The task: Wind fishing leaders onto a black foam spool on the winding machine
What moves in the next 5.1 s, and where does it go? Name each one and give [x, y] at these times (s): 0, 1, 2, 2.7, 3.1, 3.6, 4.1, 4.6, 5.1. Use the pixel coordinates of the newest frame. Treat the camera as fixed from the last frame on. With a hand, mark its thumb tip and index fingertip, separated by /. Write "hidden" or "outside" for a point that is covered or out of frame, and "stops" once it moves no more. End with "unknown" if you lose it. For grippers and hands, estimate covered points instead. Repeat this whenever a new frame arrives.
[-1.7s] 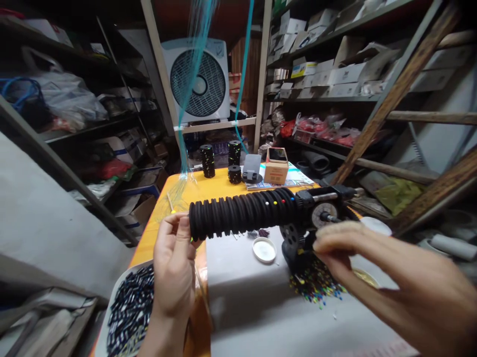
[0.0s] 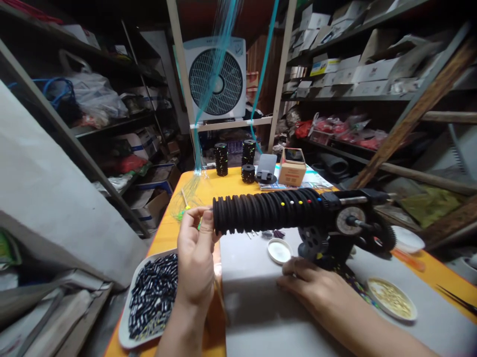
yellow-headed pin: hidden hidden hidden [263, 199] [263, 198] [261, 200] [272, 206] stops
right hand: [292, 282]/[277, 286] [281, 199]/[276, 203] [312, 294]/[306, 298] [274, 196]/[271, 197] [276, 197]/[272, 202] [274, 201]/[270, 205] [307, 246]/[276, 233] [301, 263]/[295, 266] [304, 235]/[292, 232]

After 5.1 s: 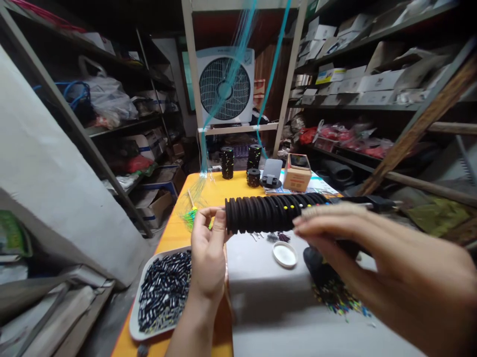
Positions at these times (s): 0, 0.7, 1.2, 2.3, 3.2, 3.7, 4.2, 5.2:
white-headed pin: [295, 227] [265, 202] [264, 205] [269, 208] stops
yellow-headed pin: hidden hidden hidden [307, 269] [258, 205] [261, 209] stops
right hand: [316, 236]/[304, 233] [294, 203]/[268, 208] [294, 209]/[264, 213] [324, 280]/[311, 278] [266, 205]/[264, 212] [276, 220]/[266, 208] [315, 300]/[309, 301] [258, 202]/[254, 206]

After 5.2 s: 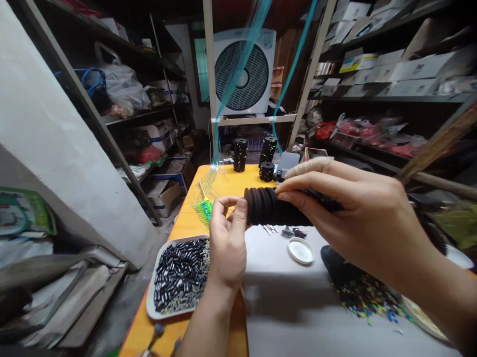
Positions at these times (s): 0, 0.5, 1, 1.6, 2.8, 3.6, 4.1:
right hand: [287, 190]/[283, 195] [281, 196]/[279, 202] [347, 296]/[342, 308] [335, 311]/[331, 314] [290, 190]/[284, 195] [285, 205]/[268, 214] [340, 297]/[331, 306]

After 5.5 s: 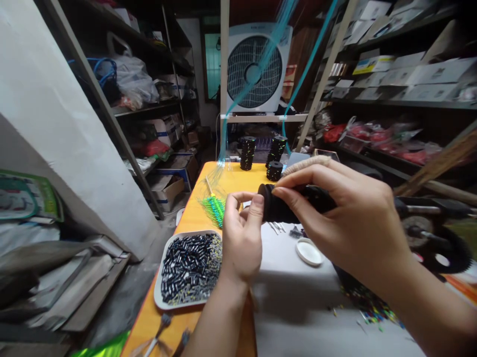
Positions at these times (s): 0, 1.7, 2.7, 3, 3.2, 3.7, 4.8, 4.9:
wooden stick with green beads and fishing leaders: [215, 208] [215, 208] [215, 208] [215, 208] [215, 208] [215, 208] [235, 220] [237, 221]
left hand: [259, 193]/[258, 202] [260, 192]/[258, 200] [257, 193]/[257, 200] [257, 194]/[257, 202] [258, 193]/[257, 202] [242, 190]/[241, 193] [235, 233]/[239, 229] [228, 238]/[230, 240]

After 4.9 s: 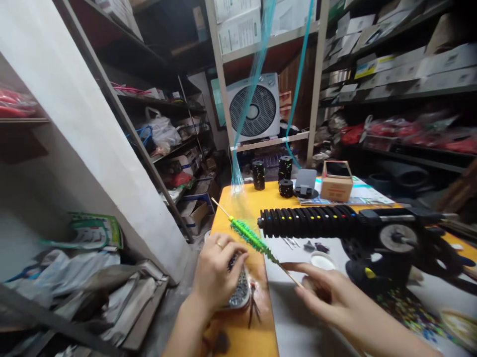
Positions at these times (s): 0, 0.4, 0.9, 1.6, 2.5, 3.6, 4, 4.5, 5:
wooden stick with green beads and fishing leaders: [252, 239] [254, 232] [254, 231] [253, 244] [246, 262] [246, 262] [248, 261] stops
left hand: [243, 252]/[245, 254] [257, 264]/[250, 264] [231, 274]/[240, 276] [248, 313]/[252, 303] [261, 269]/[253, 261] [282, 281]/[270, 253] [285, 274]/[281, 272] [285, 270]/[284, 270] [275, 269]/[282, 256]
right hand: [294, 281]/[288, 278] [291, 273]/[308, 291] [296, 278]/[309, 297] [301, 288]/[300, 291] [313, 299]/[292, 273] [306, 285]/[286, 275] [306, 287]/[288, 267] [308, 284]/[290, 264] [309, 285]/[291, 259]

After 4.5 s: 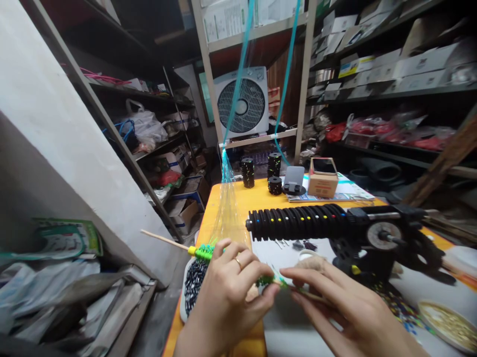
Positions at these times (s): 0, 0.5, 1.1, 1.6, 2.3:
left hand: [274, 279]/[273, 280] [263, 278]/[271, 264] [273, 285]/[280, 279] [269, 284]/[278, 286] [252, 276]/[265, 280]
right hand: [299, 293]/[280, 273] [300, 293]/[281, 268] [301, 295]/[281, 271] [302, 295]/[284, 270] [308, 300]/[294, 273]

